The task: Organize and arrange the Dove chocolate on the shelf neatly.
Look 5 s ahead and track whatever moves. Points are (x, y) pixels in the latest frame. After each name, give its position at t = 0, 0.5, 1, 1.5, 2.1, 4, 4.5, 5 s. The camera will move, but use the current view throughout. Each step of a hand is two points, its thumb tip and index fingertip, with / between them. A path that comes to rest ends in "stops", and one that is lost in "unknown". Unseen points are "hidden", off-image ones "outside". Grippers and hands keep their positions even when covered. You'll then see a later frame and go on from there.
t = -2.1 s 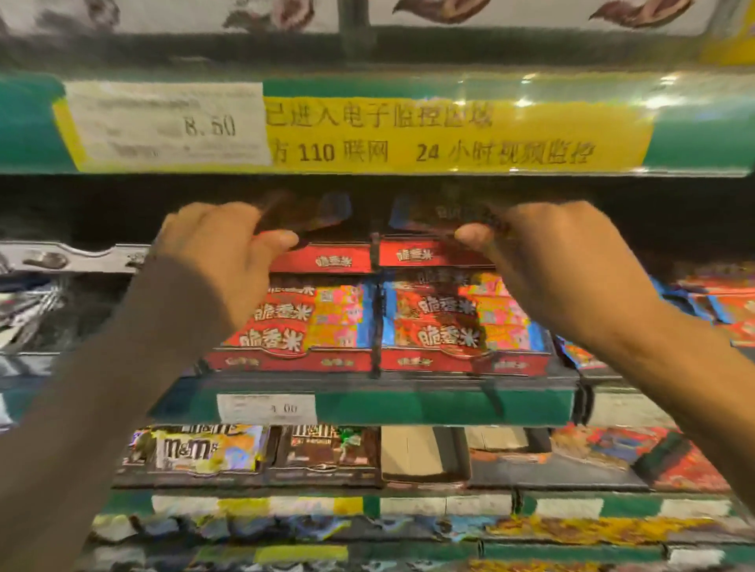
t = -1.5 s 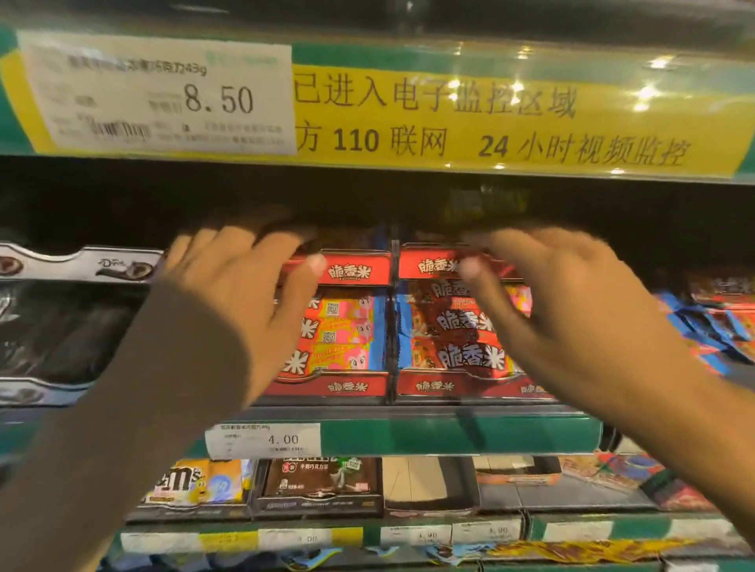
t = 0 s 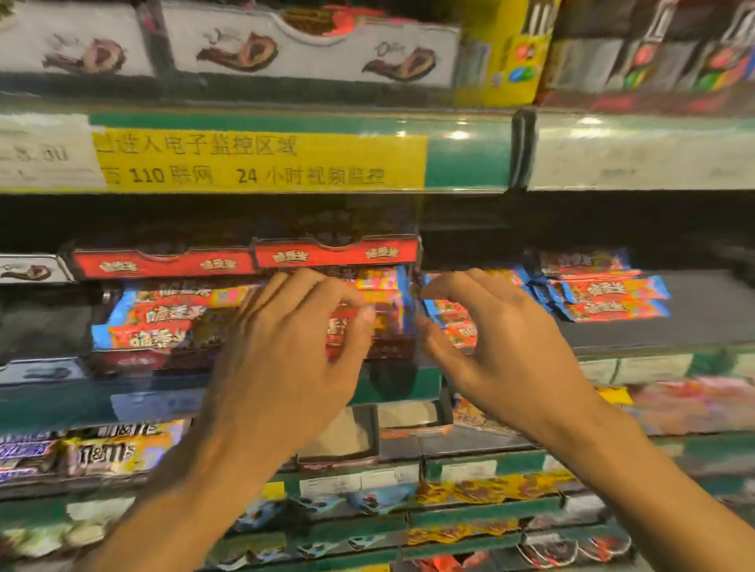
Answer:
orange and pink chocolate bar: hidden (512, 325) (506, 327) (504, 329) (290, 263) (182, 229) (191, 226) (183, 230)
red chocolate bar with blue ends: (613, 310) (613, 310) (597, 298) (608, 294) (432, 260) (299, 223) stops
left hand: (362, 312)/(360, 313) (520, 318)/(513, 297) (515, 323)/(513, 306) (513, 323)/(509, 292) (280, 293)/(277, 248) (218, 232)/(168, 287) (214, 243)/(168, 278) (198, 247)/(188, 255)
right hand: (424, 322)/(427, 301) (605, 316)/(605, 295) (607, 310)/(598, 282) (618, 311)/(608, 286) (444, 283)/(436, 249) (258, 249)/(304, 211) (266, 271)/(312, 216) (267, 272)/(312, 234)

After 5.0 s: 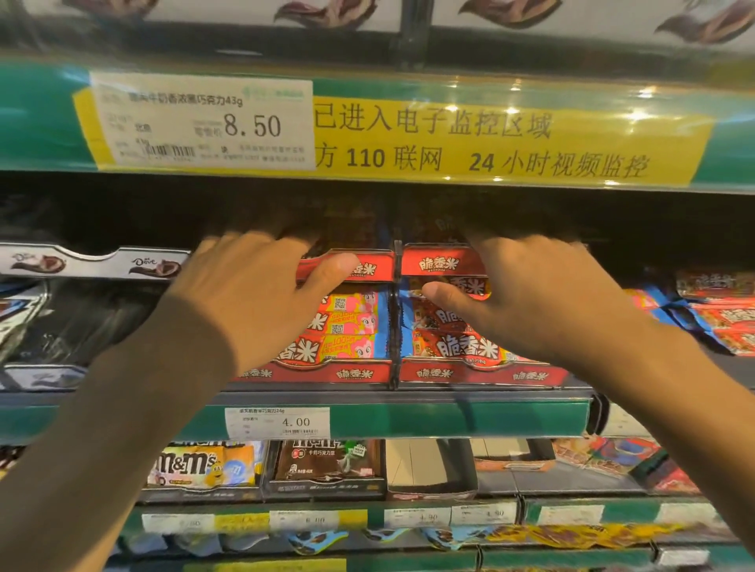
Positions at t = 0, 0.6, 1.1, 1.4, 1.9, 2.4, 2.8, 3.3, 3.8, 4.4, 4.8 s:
orange and pink chocolate bar: (599, 357) (599, 357) (599, 357) (605, 355) (638, 349) (623, 332) (442, 260) (314, 227) (325, 234) (332, 229) hidden
red chocolate bar with blue ends: (737, 339) (737, 339) (737, 339) (751, 345) (750, 352) (748, 330) (648, 265) (472, 228) (468, 234) (464, 233) hidden
left hand: (358, 249)/(311, 257) (518, 344)/(499, 306) (725, 366)/(679, 346) (692, 359)/(645, 332) (694, 350)/(713, 336) (706, 343)/(677, 288) (490, 284)/(451, 246) (321, 225)/(282, 234) (337, 232)/(316, 260) (364, 280)/(328, 243) (452, 313)/(448, 291)
right hand: (420, 280)/(456, 239) (583, 330)/(568, 303) outside outside outside outside/(744, 320) (698, 285)/(659, 256) (499, 230)/(500, 245) (486, 249)/(467, 217) (479, 293)/(476, 249) (568, 296)/(558, 282)

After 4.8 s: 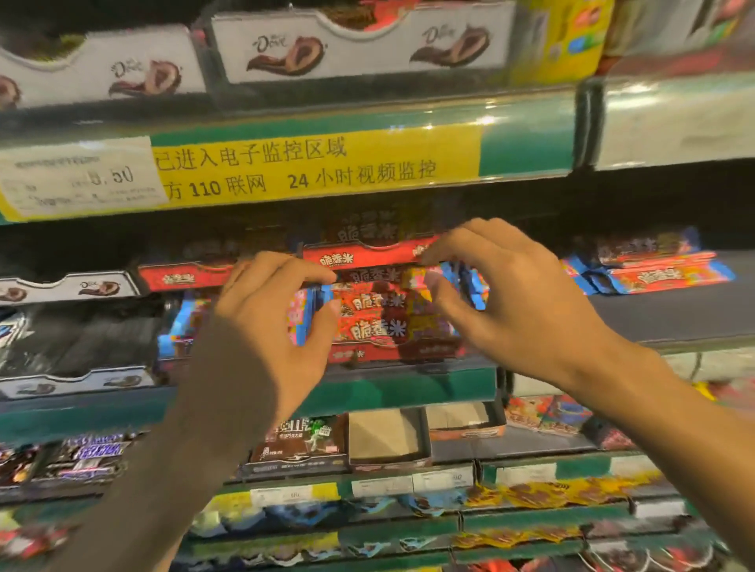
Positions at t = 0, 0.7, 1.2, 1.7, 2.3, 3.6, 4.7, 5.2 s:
orange and pink chocolate bar: (536, 292) (536, 292) (547, 298) (555, 313) (510, 288) (237, 318) (235, 319) hidden
red chocolate bar with blue ends: (663, 277) (663, 277) (658, 287) (669, 294) (637, 284) (390, 298) (384, 297) (384, 297)
left hand: (330, 302)/(332, 283) (552, 313)/(540, 298) (561, 302)/(553, 287) (571, 318)/(554, 296) (490, 307)/(495, 260) (251, 353)/(244, 310) (295, 344)/(285, 299) (556, 318)/(542, 307)
right hand: (431, 277)/(429, 266) (670, 303)/(658, 278) (671, 300)/(658, 270) (697, 311)/(677, 282) (669, 317)/(647, 285) (380, 337)/(389, 303) (416, 331)/(416, 311) (623, 320)/(616, 297)

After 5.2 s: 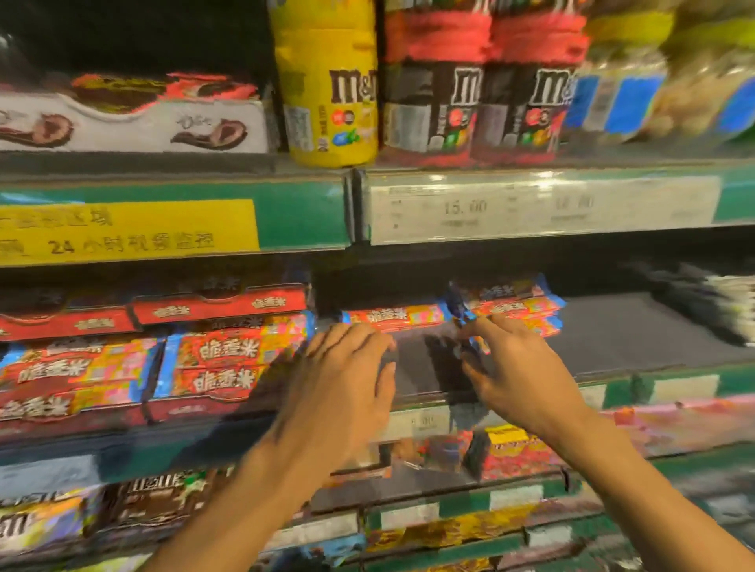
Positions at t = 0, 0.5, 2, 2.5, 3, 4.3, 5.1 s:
orange and pink chocolate bar: (395, 316) (404, 316) hidden (96, 354) (75, 359) (54, 366) (56, 364)
red chocolate bar with blue ends: (519, 329) (513, 336) (267, 356) (252, 335) (241, 337) stops
left hand: (390, 369)/(388, 355) (408, 346)/(399, 319) unknown
right hand: (467, 365)/(463, 343) (517, 344)/(505, 316) (284, 383)/(280, 352) (254, 354)/(254, 325) (201, 364)/(234, 324) (189, 392)/(216, 331) (188, 405)/(217, 345)

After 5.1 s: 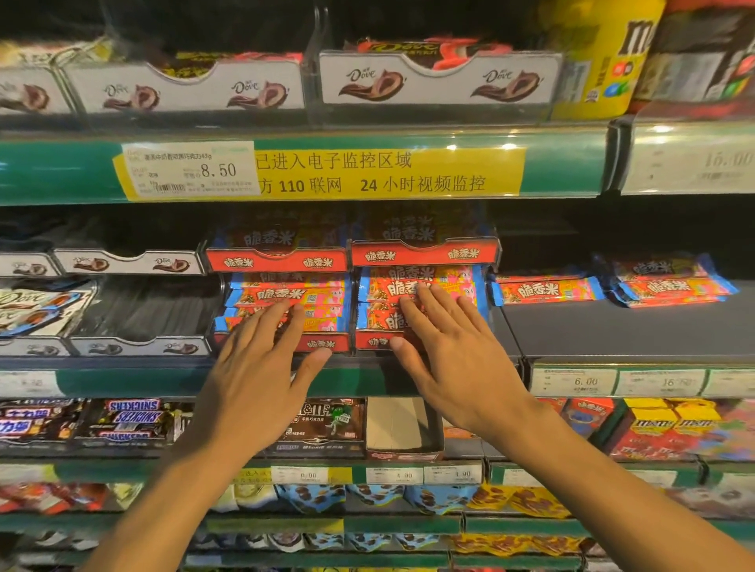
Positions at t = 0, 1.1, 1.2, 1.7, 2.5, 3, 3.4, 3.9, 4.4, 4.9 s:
orange and pink chocolate bar: (546, 289) (546, 289) (546, 289) (546, 289) (569, 289) (433, 298) (282, 309) (279, 319) stops
red chocolate bar with blue ends: (676, 288) (676, 288) (676, 288) (676, 288) (667, 296) (558, 294) (423, 308) (421, 316) (414, 315) (415, 315)
left hand: (327, 346)/(304, 303) (413, 338)/(401, 324) (459, 334)/(449, 324) (577, 304)/(553, 301) (567, 299)/(569, 278) (418, 313)/(428, 287) (265, 332)/(275, 300) (280, 324)/(291, 292) (286, 321)/(292, 298) (281, 327)/(291, 308)
right hand: (395, 336)/(402, 291) (457, 320)/(457, 307) (497, 320)/(496, 307) (675, 316)/(661, 293) (679, 315)/(676, 292) (566, 329)/(561, 292) (426, 333)/(426, 295) (418, 331)/(412, 300) (410, 330)/(406, 302) (407, 328)/(403, 300)

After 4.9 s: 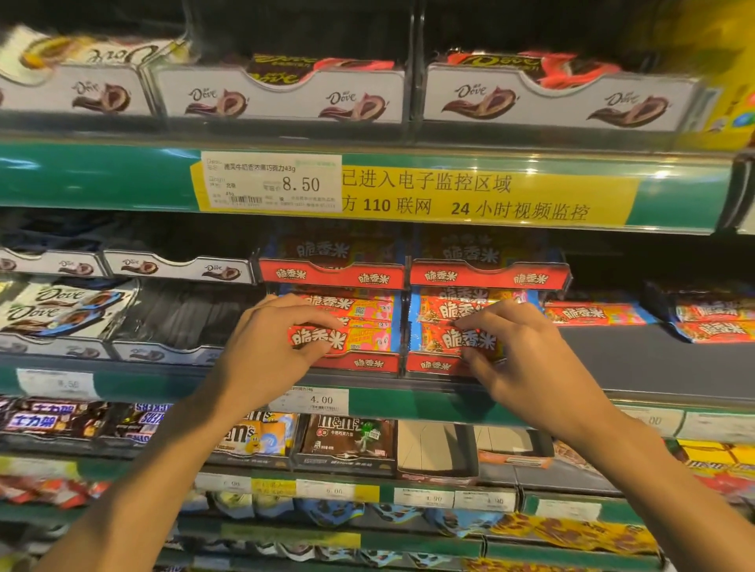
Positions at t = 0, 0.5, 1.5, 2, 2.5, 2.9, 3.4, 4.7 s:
orange and pink chocolate bar: (327, 337) (330, 338) (345, 339) stops
orange and pink chocolate bar: (596, 313) (596, 313) (596, 313) (606, 327) (626, 342) (588, 314) (340, 245) (348, 245)
red chocolate bar with blue ends: (722, 331) (722, 331) (722, 331) (736, 347) (742, 360) (726, 326) (499, 275) (465, 248)
left hand: (330, 343)/(342, 324) (339, 343)/(348, 316) (653, 339)/(641, 315) (626, 333)/(607, 319) (638, 348)/(636, 330) (580, 331)/(580, 297) (325, 249)/(308, 239) (394, 284)/(349, 272)
right hand: (462, 353)/(457, 322) (462, 352)/(459, 319) (744, 356)/(728, 334) (738, 350)/(731, 329) outside/(746, 347) outside/(727, 326) (524, 300)/(522, 267) (412, 297)/(456, 258)

